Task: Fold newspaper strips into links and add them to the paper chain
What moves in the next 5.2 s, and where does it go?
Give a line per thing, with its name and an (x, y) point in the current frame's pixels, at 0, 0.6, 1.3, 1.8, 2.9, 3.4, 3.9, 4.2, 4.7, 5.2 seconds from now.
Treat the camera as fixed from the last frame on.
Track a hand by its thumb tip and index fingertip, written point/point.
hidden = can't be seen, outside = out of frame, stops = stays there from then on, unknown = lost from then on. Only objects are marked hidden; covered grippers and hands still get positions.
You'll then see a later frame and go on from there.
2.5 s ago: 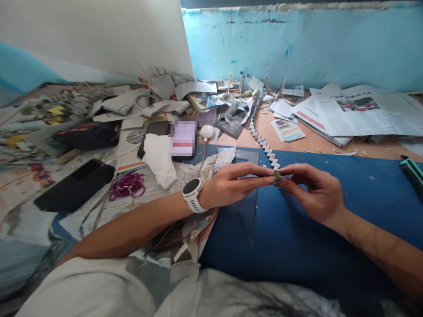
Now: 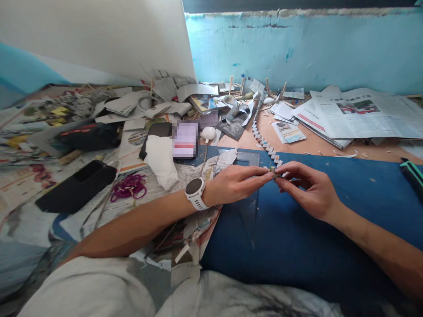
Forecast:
small printed newspaper strip: (288, 132) (288, 132) (290, 133) (272, 163) (269, 158) (268, 158) (278, 164) (275, 175) (277, 176) (273, 170)
left hand: (260, 185)/(276, 178) (259, 184)/(276, 179) (266, 182)/(267, 174) (267, 166)/(270, 160) (262, 159)/(262, 154) (262, 160)/(262, 155) (267, 168)/(268, 161) (272, 177)/(274, 172) (270, 175)/(272, 173) (267, 168)/(268, 166)
right hand: (278, 181)/(277, 174) (291, 157)/(288, 150) (294, 153)/(290, 149) (287, 167)/(290, 154) unknown

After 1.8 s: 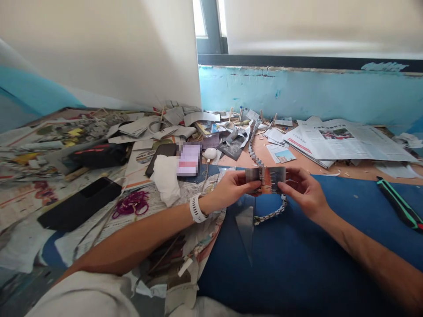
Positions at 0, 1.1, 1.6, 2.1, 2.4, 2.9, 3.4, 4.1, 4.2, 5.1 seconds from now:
small printed newspaper strip: (266, 180) (264, 176) (263, 176) (271, 181) (269, 190) (270, 191) (267, 185) (268, 184) (268, 184) (269, 187)
left hand: (262, 183)/(265, 178) (258, 177)/(258, 172) (259, 178)/(258, 173) (263, 184)/(263, 179) (267, 193)/(269, 189) (266, 191)/(267, 189) (263, 185)/(264, 183) (263, 193)/(263, 186) (264, 193)/(262, 185) (266, 199)/(268, 192)

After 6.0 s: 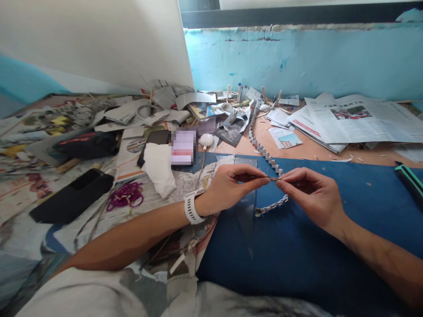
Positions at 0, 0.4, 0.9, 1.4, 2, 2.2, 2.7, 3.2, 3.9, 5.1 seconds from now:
small printed newspaper strip: (273, 179) (277, 173) (275, 185) (273, 201) (278, 189) (277, 185) (274, 185) (274, 185) (270, 183) (273, 184)
left hand: (269, 184)/(265, 179) (267, 180)/(268, 171) (273, 194)/(274, 193) (267, 208)/(288, 199) (272, 197)/(273, 196) (269, 193)/(272, 192) (268, 196)/(271, 193) (267, 198)/(268, 185) (262, 185)/(270, 185) (268, 187)/(270, 183)
right hand: (280, 185)/(285, 183) (285, 176)/(299, 167) (279, 184)/(285, 166) (281, 182)/(284, 166) (280, 189)/(288, 177) (284, 188)/(286, 186) (279, 189)/(278, 183) (280, 191)/(285, 179) (276, 188)/(278, 182) (278, 190)/(275, 187)

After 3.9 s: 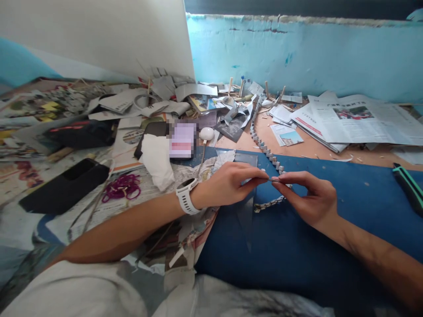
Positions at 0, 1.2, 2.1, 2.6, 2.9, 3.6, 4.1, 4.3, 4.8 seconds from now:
left hand: (263, 182)/(270, 181) (269, 183)/(271, 179) (269, 178)/(269, 173) (271, 181)/(271, 176) (273, 185)/(272, 180) (272, 187)/(271, 175) (272, 192)/(271, 172) (271, 187)/(270, 169) (272, 191)/(275, 173)
right hand: (277, 185)/(279, 179) (279, 187)/(276, 183) (278, 193)/(268, 192) (279, 189)/(275, 185) (278, 187)/(277, 183) (276, 191)/(283, 182) (277, 190)/(288, 191) (275, 193)/(284, 189) (280, 191)/(281, 178)

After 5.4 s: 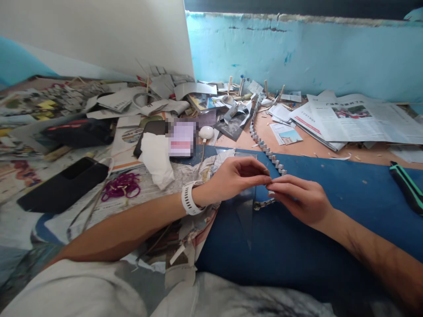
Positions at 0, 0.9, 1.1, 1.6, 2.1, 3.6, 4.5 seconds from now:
left hand: (272, 183)/(269, 176) (274, 185)/(274, 175) (273, 185)/(270, 178) (273, 184)/(271, 178) (272, 186)/(269, 182) (271, 193)/(260, 194) (273, 200)/(273, 189)
right hand: (276, 194)/(266, 191) (276, 189)/(294, 200) (276, 190)/(284, 192) (278, 187)/(287, 192) (278, 188)/(290, 194) (279, 194)/(274, 183) (280, 194)/(274, 191)

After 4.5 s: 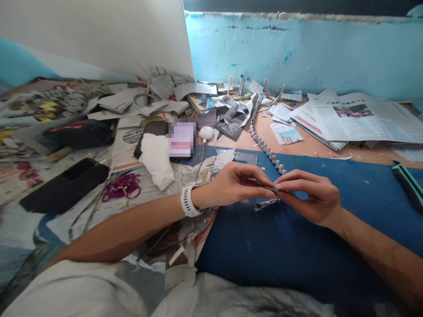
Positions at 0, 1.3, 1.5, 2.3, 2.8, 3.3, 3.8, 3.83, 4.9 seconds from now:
small printed newspaper strip: (274, 189) (262, 167) (260, 166) (281, 165) (285, 165) (278, 176) stops
left hand: (273, 200)/(273, 190) (265, 174)/(258, 171) (266, 174)/(264, 167) (275, 206)/(279, 194) (271, 200)/(278, 198) (274, 197)/(280, 192) (276, 207)/(288, 200) (276, 207)/(288, 200) (276, 207)/(282, 204)
right hand: (280, 194)/(274, 191) (264, 216)/(262, 194) (270, 192)/(264, 185) (288, 168)/(281, 165) (286, 172)/(287, 164) (277, 182)/(280, 176) (276, 183)/(278, 177) stops

